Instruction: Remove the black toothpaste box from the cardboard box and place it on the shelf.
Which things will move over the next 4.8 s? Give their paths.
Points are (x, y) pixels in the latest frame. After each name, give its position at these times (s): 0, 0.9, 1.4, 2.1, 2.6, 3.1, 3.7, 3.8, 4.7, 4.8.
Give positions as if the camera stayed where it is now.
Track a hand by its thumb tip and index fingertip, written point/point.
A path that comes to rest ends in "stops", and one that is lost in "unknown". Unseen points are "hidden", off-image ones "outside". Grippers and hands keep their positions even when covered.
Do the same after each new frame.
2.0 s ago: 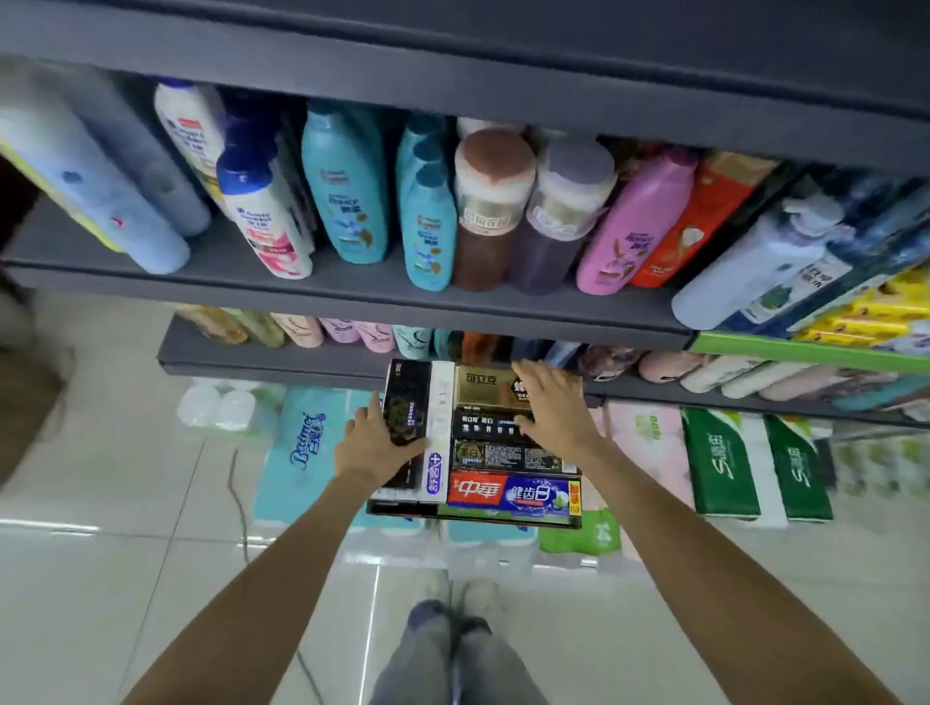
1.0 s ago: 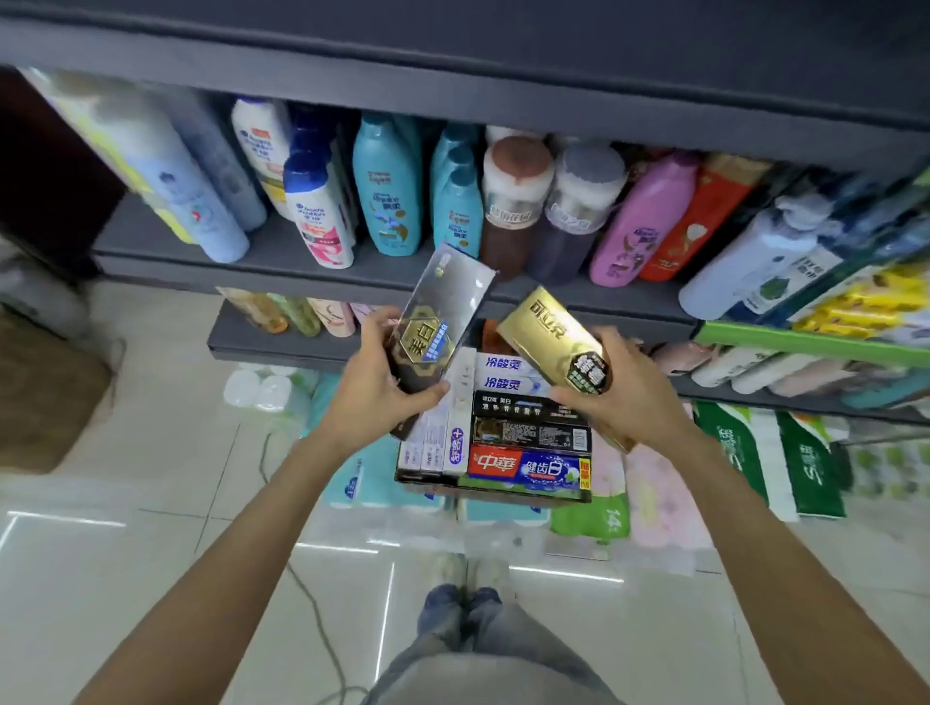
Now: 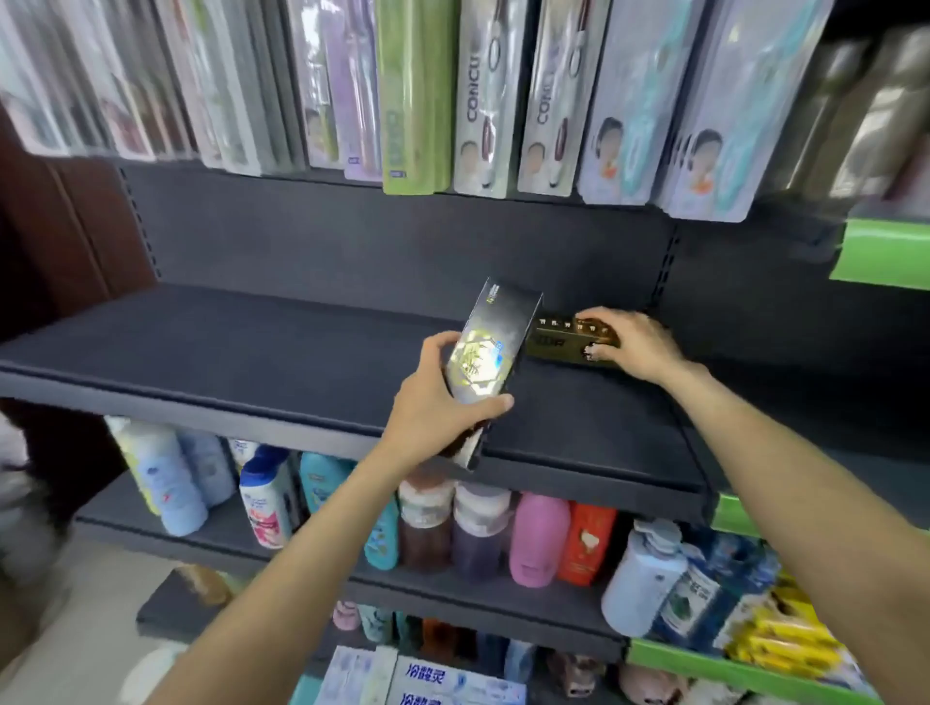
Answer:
gold toothpaste box: (575, 342) (595, 336) stops
black toothpaste box: (487, 360) (585, 362) (594, 368) stops
black toothpaste box: outside outside outside outside outside (474, 619) (477, 561) (481, 553) (506, 401) (500, 390)
black toothpaste box: outside outside outside outside outside (488, 661) (523, 585) (527, 573) (686, 436) (668, 417)
left hand: (517, 404)/(471, 336) (504, 420)/(491, 385) (440, 545)/(449, 528) outside outside/(433, 692) outside/(428, 628) (494, 611)/(489, 580) (498, 611)/(489, 577) (497, 409)/(501, 384) (492, 395)/(497, 374)
right hand: (591, 354)/(578, 320) (626, 371)/(591, 351) (502, 601)/(484, 591) outside outside/(457, 704) (474, 685)/(541, 645) (487, 602)/(556, 536) (502, 591)/(542, 540) (698, 425)/(701, 383) (681, 415)/(695, 363)

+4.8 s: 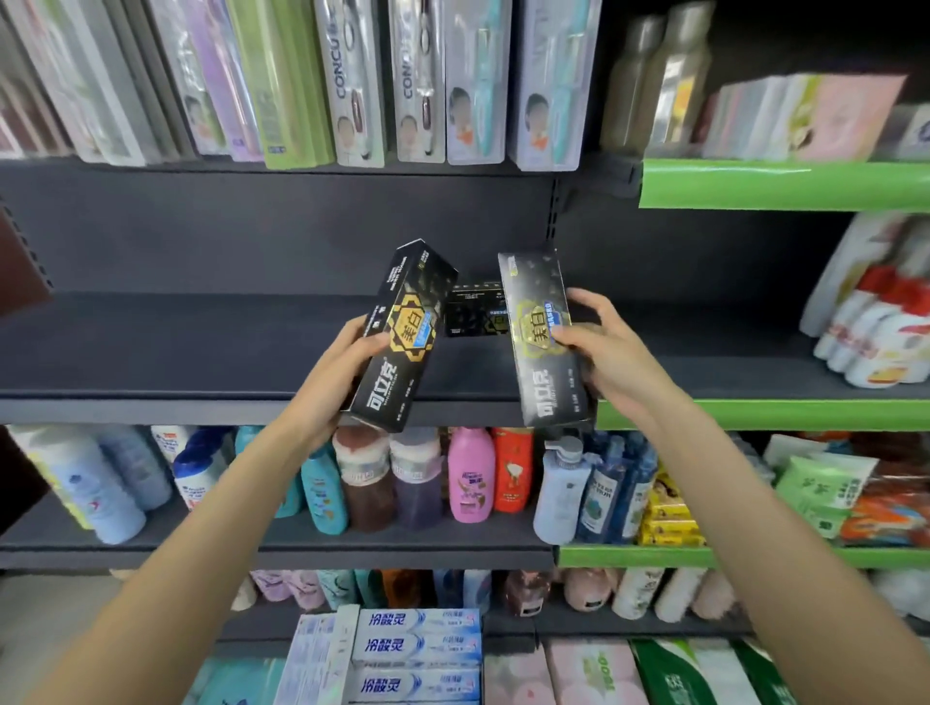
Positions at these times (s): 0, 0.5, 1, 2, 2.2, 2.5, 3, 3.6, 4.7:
black toothpaste box: (480, 313) (480, 313) (480, 313) (491, 304) (492, 303) (487, 307) (488, 255) (511, 305) (495, 294)
black toothpaste box: (403, 336) (397, 317) (401, 309) (383, 320) (381, 320) (379, 322) (381, 305) (408, 287) (513, 277)
black toothpaste box: (543, 339) (552, 304) (517, 342) stops
left hand: (392, 337)/(397, 322) (396, 316)/(389, 294) (406, 309)/(396, 286) (391, 317)/(376, 297) (387, 317)/(374, 296) (384, 318)/(372, 300) (385, 303)/(374, 282) (416, 294)/(408, 263) (427, 249)/(430, 258)
right hand: (550, 333)/(560, 292) (574, 292)/(621, 252) (557, 358)/(556, 328) (470, 311)/(443, 295) (464, 311)/(442, 297) (460, 316)/(432, 288) (503, 250)/(509, 211) (537, 286)/(551, 263) (560, 272)/(569, 259)

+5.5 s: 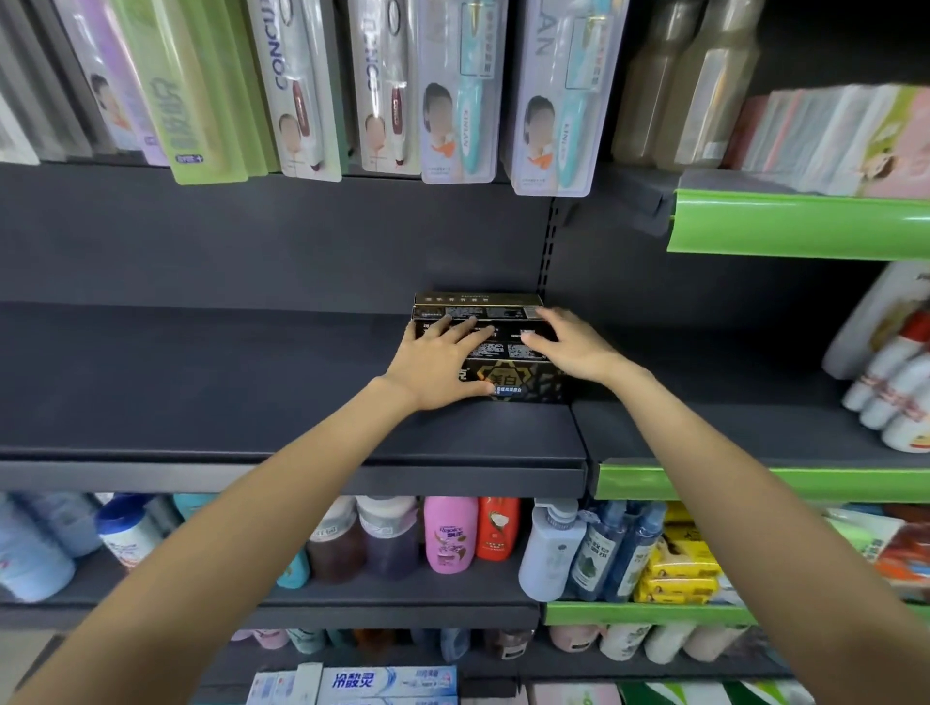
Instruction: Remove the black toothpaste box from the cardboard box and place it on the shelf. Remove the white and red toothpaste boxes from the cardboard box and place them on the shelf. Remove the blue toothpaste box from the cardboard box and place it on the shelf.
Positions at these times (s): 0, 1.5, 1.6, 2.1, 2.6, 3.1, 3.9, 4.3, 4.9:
white toothpaste box with purple logo: (305, 685) (305, 685) (305, 685) outside outside outside (176, 305) (218, 298) (197, 301)
red and blue toothpaste box: hidden outside outside outside outside (346, 534) (359, 323) (366, 308) (364, 305)
left hand: (495, 383)/(490, 320) outside outside outside outside/(191, 693) (31, 584)/(15, 518) (154, 302)/(179, 274) (196, 291)/(206, 273) (118, 432)/(158, 423)
right hand: (521, 332)/(532, 307) outside outside outside outside (306, 544)/(316, 487) (314, 329)/(318, 283) (336, 308)/(331, 280) (243, 444)/(240, 431)

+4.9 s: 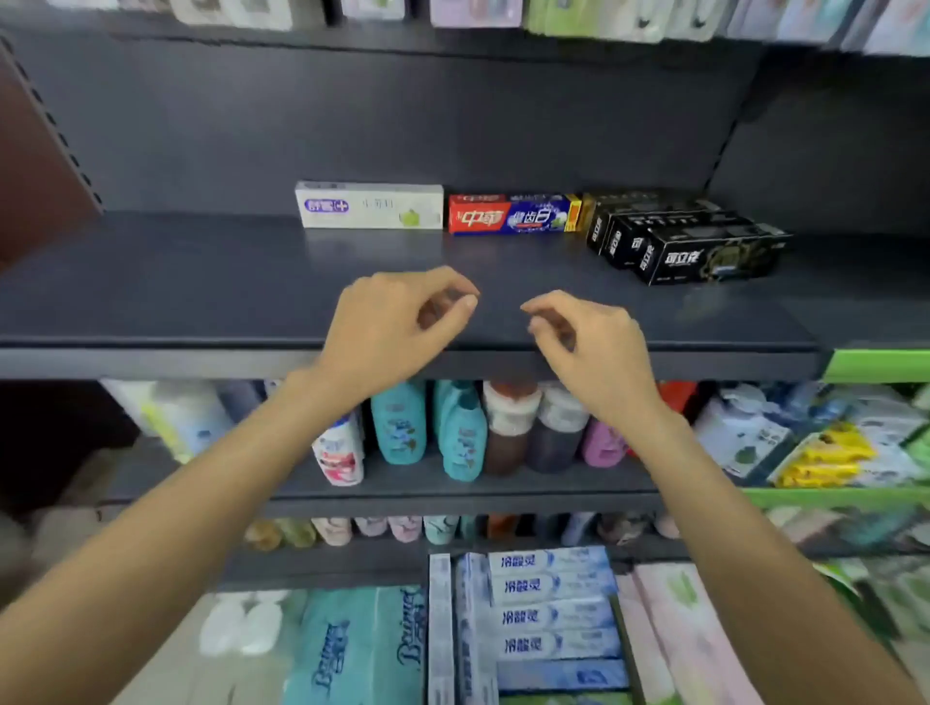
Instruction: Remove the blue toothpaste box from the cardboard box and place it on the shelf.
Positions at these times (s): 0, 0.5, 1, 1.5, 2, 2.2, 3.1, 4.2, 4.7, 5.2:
blue and white toothpaste box: (549, 560) (549, 560) (545, 570) (549, 560) (535, 553) (476, 515) (182, 177) (192, 185) stops
blue and white toothpaste box: (552, 586) (552, 586) (548, 597) (553, 587) (494, 576) (355, 552) outside (106, 187) (77, 206) (77, 206)
left hand: (471, 295)/(475, 294) (493, 608)/(467, 563) (473, 632)/(432, 586) (527, 589)/(481, 537) (469, 548)/(474, 541) (325, 492)/(367, 486) (50, 208)/(24, 143) (120, 214)/(118, 187) (317, 430)/(338, 420) (478, 625)/(456, 585)
right hand: (539, 318)/(525, 307) (583, 602)/(563, 560) (569, 610)/(556, 559) (573, 612)/(564, 553) (531, 585)/(521, 540) (471, 515)/(450, 491) (180, 183)/(160, 157) (157, 196)/(158, 187) (369, 447)/(362, 441) (552, 665)/(537, 594)

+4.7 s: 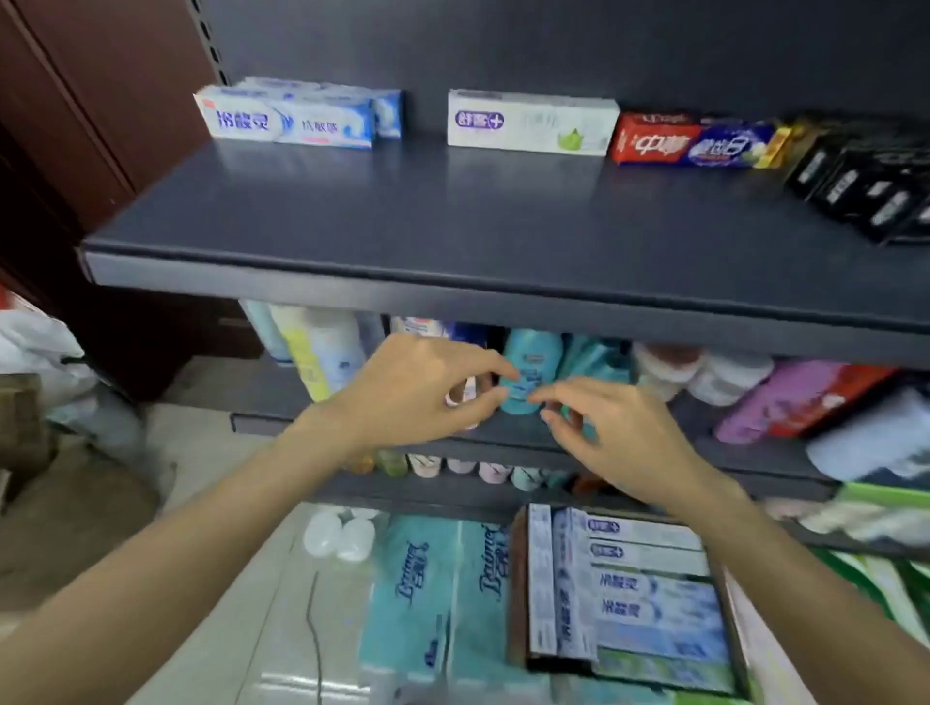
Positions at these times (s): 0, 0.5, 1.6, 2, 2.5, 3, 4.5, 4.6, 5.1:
blue and white toothpaste box: (657, 587) (657, 587) (707, 561) (691, 543) (513, 205) (309, 117) hidden hidden hidden
blue and white toothpaste box: (658, 613) (658, 613) (689, 586) (626, 544) (269, 305) (113, 74) hidden hidden hidden
left hand: (504, 389)/(515, 377) (585, 583)/(559, 540) (702, 582)/(657, 536) (633, 529)/(612, 496) (331, 302)/(277, 247) (204, 109)/(167, 45) (546, 510)/(556, 493) (551, 539)/(547, 514) (559, 576)/(519, 551)
right hand: (545, 410)/(529, 401) (654, 631)/(639, 560) (709, 619)/(723, 574) (678, 564)/(676, 533) (518, 235)/(521, 168) (312, 100)/(296, 84) (611, 521)/(601, 510) (622, 556)/(615, 533) (561, 567)/(588, 547)

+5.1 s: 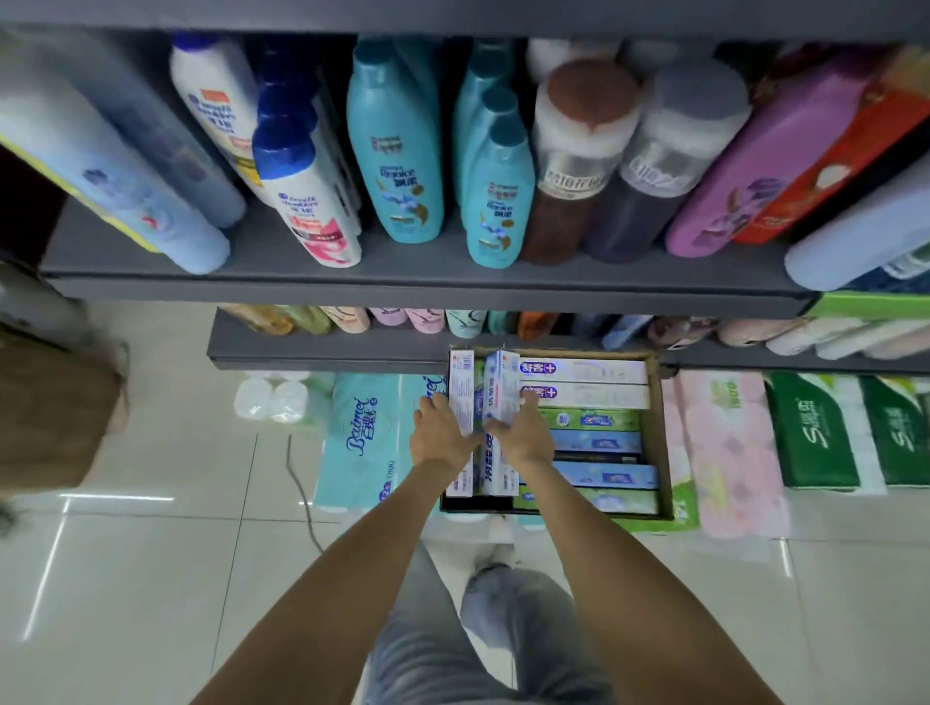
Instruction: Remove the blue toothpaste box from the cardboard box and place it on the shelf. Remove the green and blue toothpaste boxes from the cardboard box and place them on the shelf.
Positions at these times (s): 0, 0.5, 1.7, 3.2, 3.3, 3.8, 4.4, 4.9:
blue and white toothpaste box: (501, 422) (571, 390) outside hidden hidden hidden hidden hidden
blue and white toothpaste box: (461, 422) (454, 405) hidden hidden outside outside hidden hidden
left hand: (483, 426)/(442, 403) (446, 409)/(436, 397) unknown
right hand: (488, 416)/(522, 393) (568, 386)/(605, 369) outside unknown

